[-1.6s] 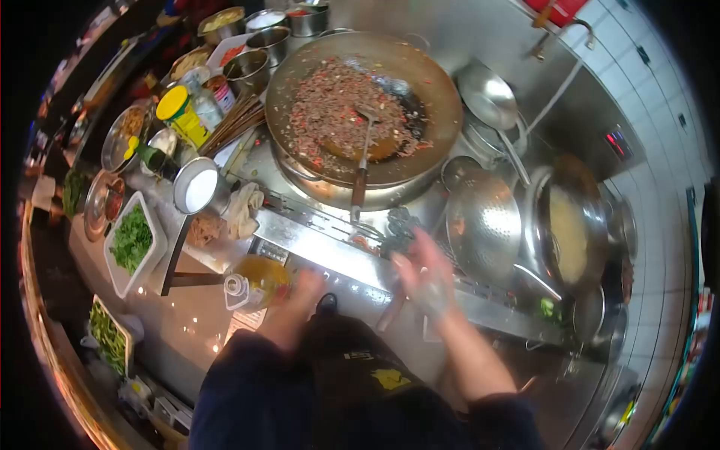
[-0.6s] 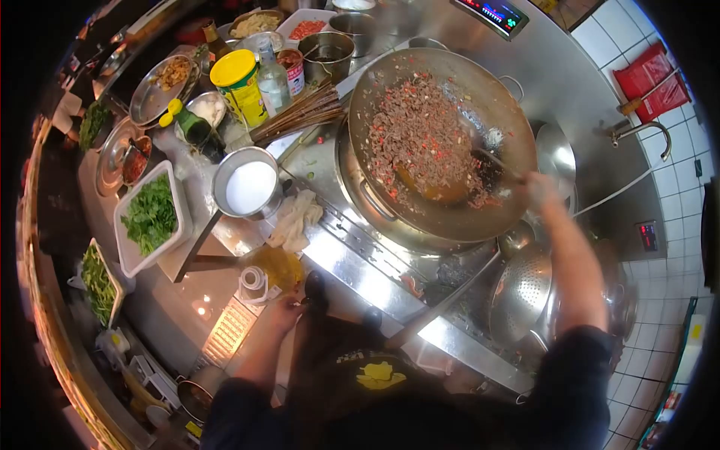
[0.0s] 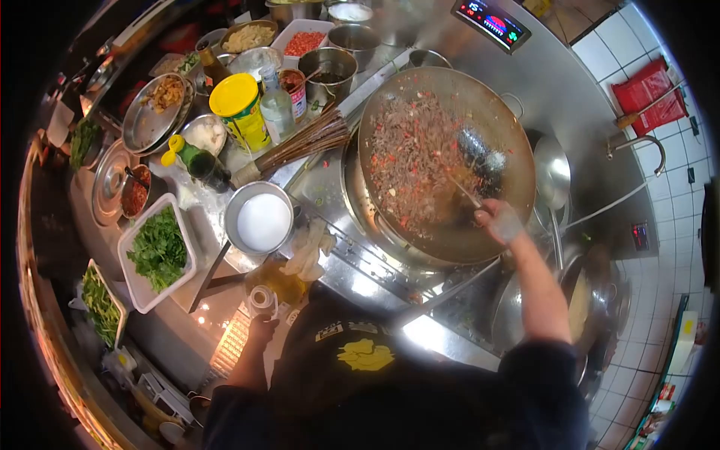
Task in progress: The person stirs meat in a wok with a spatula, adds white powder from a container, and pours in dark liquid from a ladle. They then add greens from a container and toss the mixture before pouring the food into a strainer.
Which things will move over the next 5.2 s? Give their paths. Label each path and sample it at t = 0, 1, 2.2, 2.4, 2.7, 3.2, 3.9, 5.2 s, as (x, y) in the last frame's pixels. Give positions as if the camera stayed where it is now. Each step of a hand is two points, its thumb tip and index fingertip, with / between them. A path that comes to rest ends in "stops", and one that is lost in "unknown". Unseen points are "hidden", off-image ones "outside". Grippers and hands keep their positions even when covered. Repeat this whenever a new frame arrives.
long metal spatula with wooden handle: (462, 190) (460, 180) (513, 195) (494, 192) (516, 204) (508, 224) (469, 183) (512, 241)
left hand: (278, 322)/(272, 318) (271, 307)/(267, 305) (273, 313)/(267, 308) (273, 319)/(268, 314) (269, 319)/(264, 313) (397, 160)/(402, 155) (404, 130)/(404, 130) (438, 227)/(440, 219)
right hand: (484, 212)/(485, 204) (484, 208)/(486, 198) (544, 232)/(546, 221) (508, 216)/(508, 207) (550, 236)/(552, 230) (542, 263)/(543, 254) (482, 210)/(484, 200) (441, 235)/(440, 228)

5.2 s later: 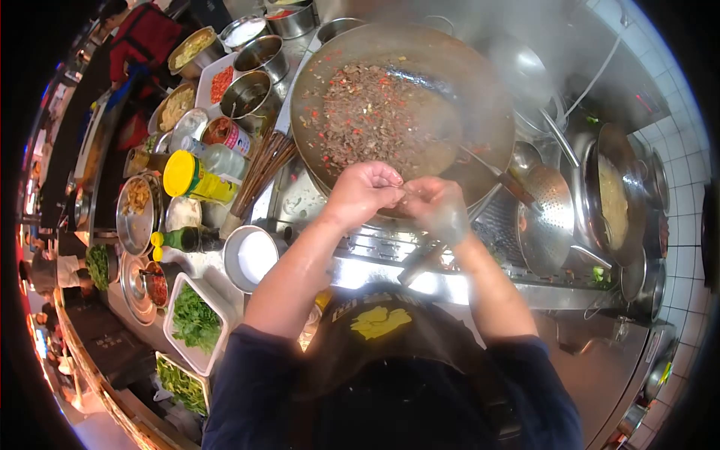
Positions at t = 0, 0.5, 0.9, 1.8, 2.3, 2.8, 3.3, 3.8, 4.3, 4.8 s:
long metal spatula with wooden handle: (491, 169) (491, 169) (491, 169) (477, 165) (483, 132) (290, 136) (179, 222) (191, 229) (167, 215) (410, 92)
small piece of cooked meat: (401, 188) (470, 204) (416, 228) hidden hidden hidden hidden hidden hidden hidden
left hand: (400, 193)/(398, 184) (374, 171)/(367, 153) (404, 233)/(402, 222) (306, 443)/(346, 436) (364, 321)/(368, 294) (331, 309)/(330, 304) (388, 270)/(391, 269) (394, 277)/(401, 277) (415, 283)/(421, 285) (401, 281)/(406, 283)
right hand: (409, 198)/(406, 192) (479, 198)/(480, 191) (434, 238)/(424, 221) (510, 191)/(511, 169) (533, 186)/(529, 158) (371, 197)/(364, 157) (199, 216)/(188, 208) (214, 234)/(210, 217) (195, 229)/(190, 200) (496, 144)/(485, 107)

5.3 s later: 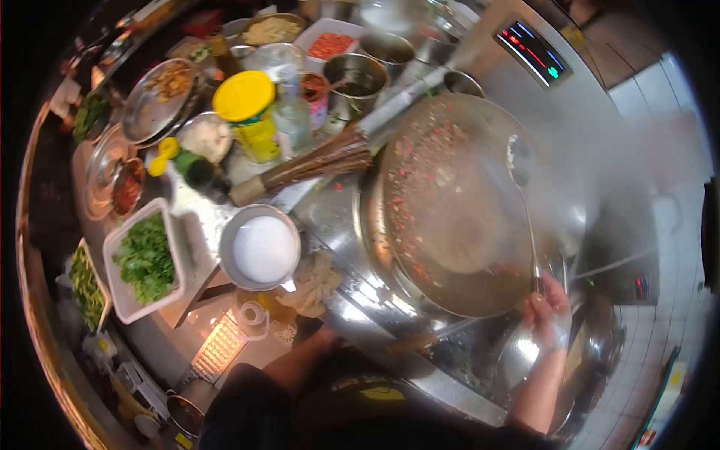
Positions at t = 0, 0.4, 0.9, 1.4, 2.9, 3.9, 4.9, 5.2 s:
long metal spatula with wooden handle: (529, 225) (385, 72) (282, 50) (295, 58) (516, 228) (420, 23) (492, 123) (545, 219)
left hand: (362, 320)/(364, 323) (291, 316)/(291, 318) (264, 350)/(264, 349) (262, 332)/(261, 331) (258, 322)/(258, 317) (255, 342)/(257, 340) (251, 331)/(251, 330) (251, 338)/(252, 339)
right hand: (534, 297)/(539, 272) (450, 138)/(443, 107) (317, 40)/(318, 39) (335, 51)/(328, 49) (531, 278)/(534, 254) (441, 42)/(440, 38) (521, 177)/(521, 157) (559, 275)/(563, 252)

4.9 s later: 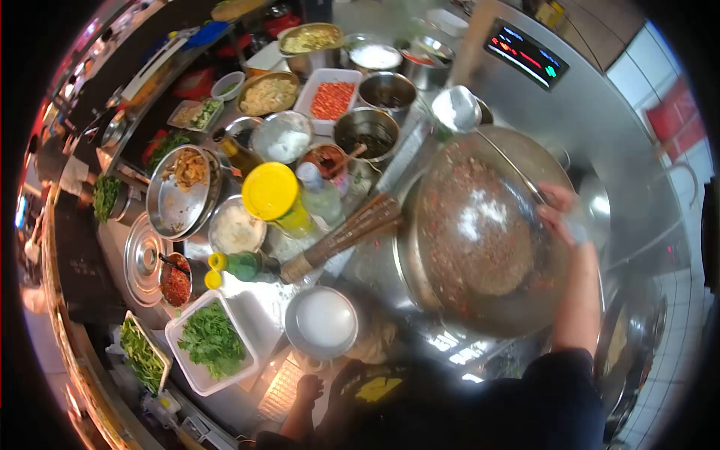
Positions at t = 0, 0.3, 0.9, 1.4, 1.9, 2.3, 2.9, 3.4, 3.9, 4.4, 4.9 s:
long metal spatula with wooden handle: (506, 161) (569, 236) (419, 85) (410, 82) (408, 97) (416, 96) (569, 224) (419, 83) (419, 98) (400, 148) (470, 175)
left hand: (319, 379)/(319, 378) (319, 384)/(320, 385) (314, 405)/(313, 399) (327, 417)/(329, 419) (324, 415)/(325, 419) (322, 410)/(322, 412) (316, 401)/(318, 395) (327, 408)/(325, 405) (325, 404)/(330, 405) (324, 407)/(322, 397) (315, 391)/(317, 385)
right hand: (541, 211)/(538, 188) (587, 287)/(589, 263) (461, 98)/(453, 91) (448, 63)/(439, 63) (445, 99)/(436, 96) (462, 117)/(454, 107) (601, 266)/(597, 241) (469, 94)/(455, 87) (480, 117)/(465, 103) (454, 168)/(441, 153) (517, 223)/(511, 199)

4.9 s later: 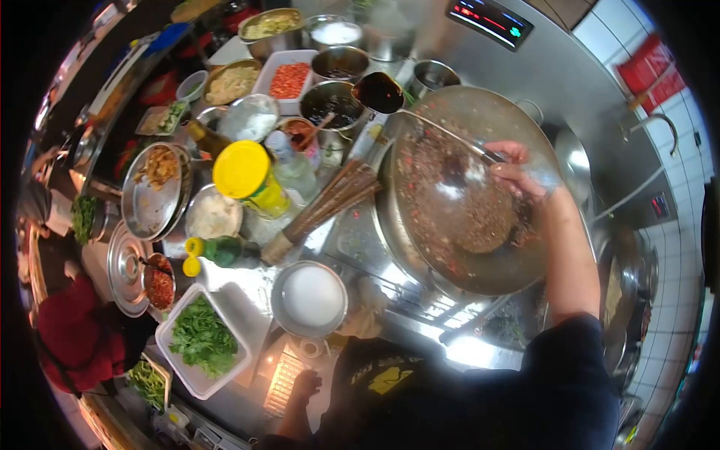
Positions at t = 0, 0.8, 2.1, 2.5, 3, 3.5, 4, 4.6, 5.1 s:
long metal spatula with wooden handle: (442, 129) (525, 216) (522, 215) (489, 235) (520, 208) (510, 210) (490, 252) (538, 257) (562, 231)
left hand: (315, 378)/(317, 372) (450, 356)/(449, 351) (341, 368)/(336, 364) (343, 372)/(336, 372) (335, 380)/(330, 378) (340, 369)/(334, 369) (340, 374)/(334, 373) (343, 367)/(339, 363) (340, 373)/(336, 369)
right hand: (496, 171)/(487, 150) (565, 243)/(566, 234) (555, 240)/(556, 231) (510, 255)/(507, 255) (539, 232)/(539, 222) (536, 235)/(538, 227) (506, 264)/(514, 271) (567, 294)/(564, 288) (596, 261)/(592, 251)

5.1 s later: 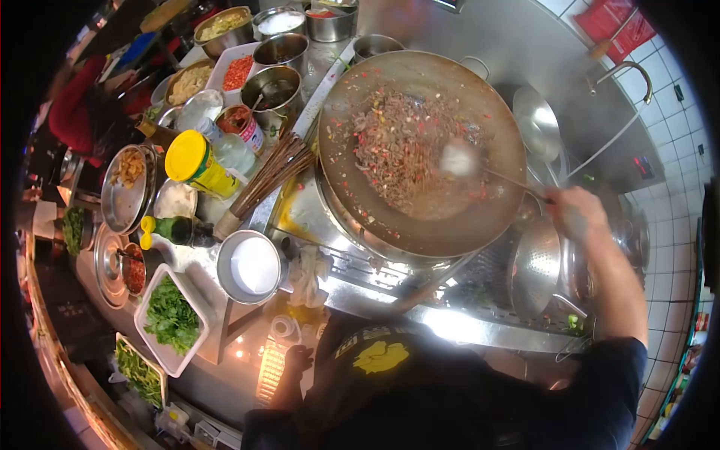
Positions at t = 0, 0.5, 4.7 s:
long metal spatula with wooden handle: (510, 180) (471, 161) hidden
right hand: (556, 210)/(549, 200) (511, 189)/(512, 181) (455, 213)/(461, 217)

